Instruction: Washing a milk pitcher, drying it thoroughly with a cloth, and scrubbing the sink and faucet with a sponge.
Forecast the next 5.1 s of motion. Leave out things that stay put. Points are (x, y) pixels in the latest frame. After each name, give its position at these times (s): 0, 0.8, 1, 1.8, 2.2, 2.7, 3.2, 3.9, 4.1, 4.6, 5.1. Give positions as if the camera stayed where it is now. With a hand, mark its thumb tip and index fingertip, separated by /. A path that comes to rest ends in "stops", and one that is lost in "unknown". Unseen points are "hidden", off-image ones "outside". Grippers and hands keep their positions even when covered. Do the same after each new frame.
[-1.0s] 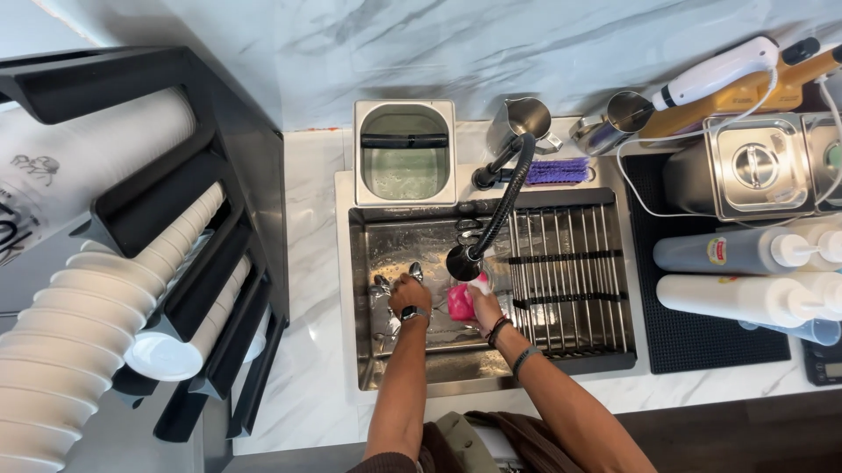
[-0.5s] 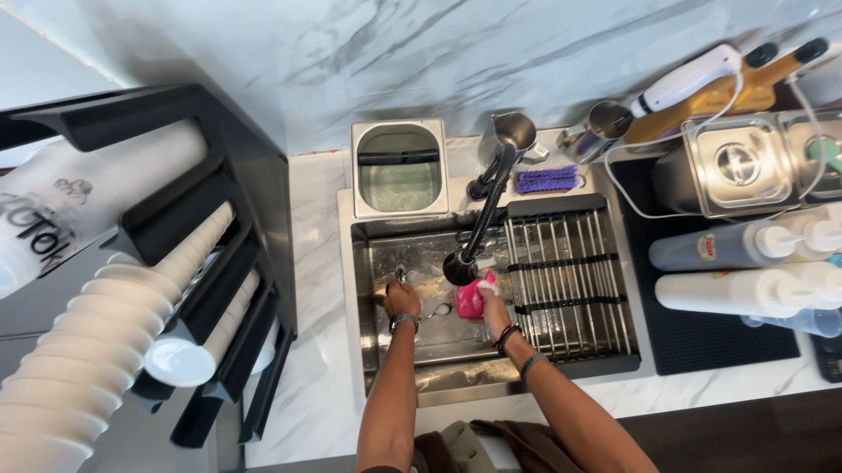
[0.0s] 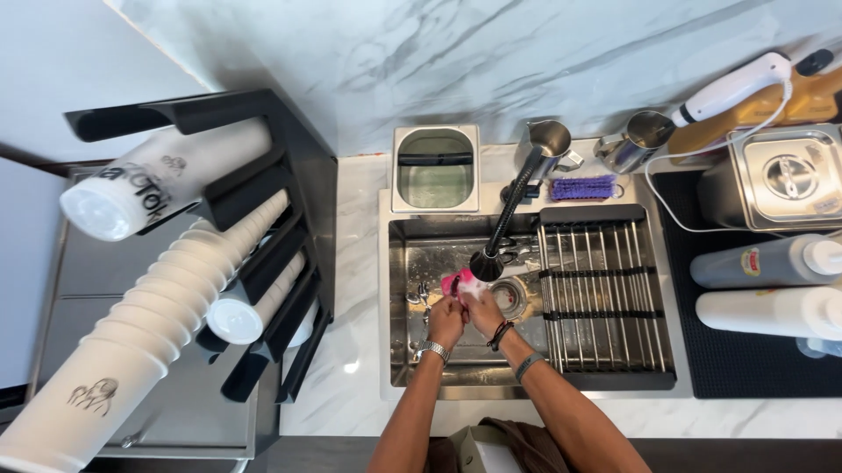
pink soapy sponge: (462, 284) (483, 283) (489, 283) (489, 298) (480, 294) (487, 312) (489, 323) (508, 301) (505, 298) (475, 296) (483, 291)
metal spoon: (455, 296) (465, 293) (457, 296) (456, 308) (450, 314) (463, 310) (468, 289) hidden hidden hidden hidden
metal spoon: hidden hidden hidden hidden hidden hidden hidden (472, 313) (471, 318) (456, 311) (444, 321)
left hand: (456, 301)/(466, 315) (461, 304)/(468, 322) (453, 307)/(453, 324) (443, 305)/(450, 317) (475, 319)/(485, 332) (463, 314)/(462, 322) (457, 281)/(463, 299) (464, 309)/(465, 310) (466, 326)/(465, 320) (469, 315)/(468, 310) (474, 332)/(482, 333)
right hand: (465, 292)/(466, 294) (477, 289)/(485, 289) (484, 288)/(488, 281) (483, 298)/(483, 294) (477, 298)/(480, 296) (473, 312)/(487, 308) (482, 321)/(486, 316) (501, 296)/(514, 295) (499, 297)/(508, 294) (479, 289)/(477, 295) (481, 293)/(487, 288)

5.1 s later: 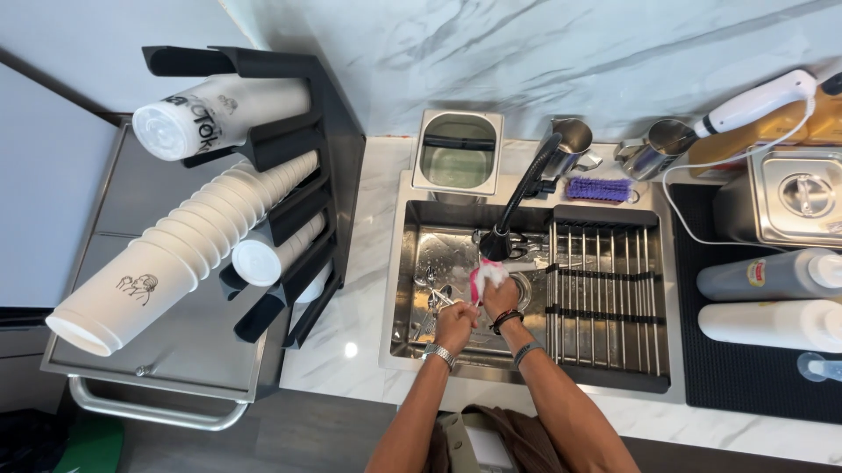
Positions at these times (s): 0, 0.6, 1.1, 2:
pink soapy sponge: (485, 279) (469, 284) (474, 298) (504, 303)
metal spoon: (445, 300) (455, 301) (457, 274) (427, 285)
left hand: (472, 313)/(480, 315) (460, 303)/(457, 308) (466, 275)/(477, 281) (438, 295)/(427, 298)
right hand: (484, 279)/(490, 277) (473, 285)/(474, 281) (466, 307)/(468, 303) (515, 290)/(520, 303)

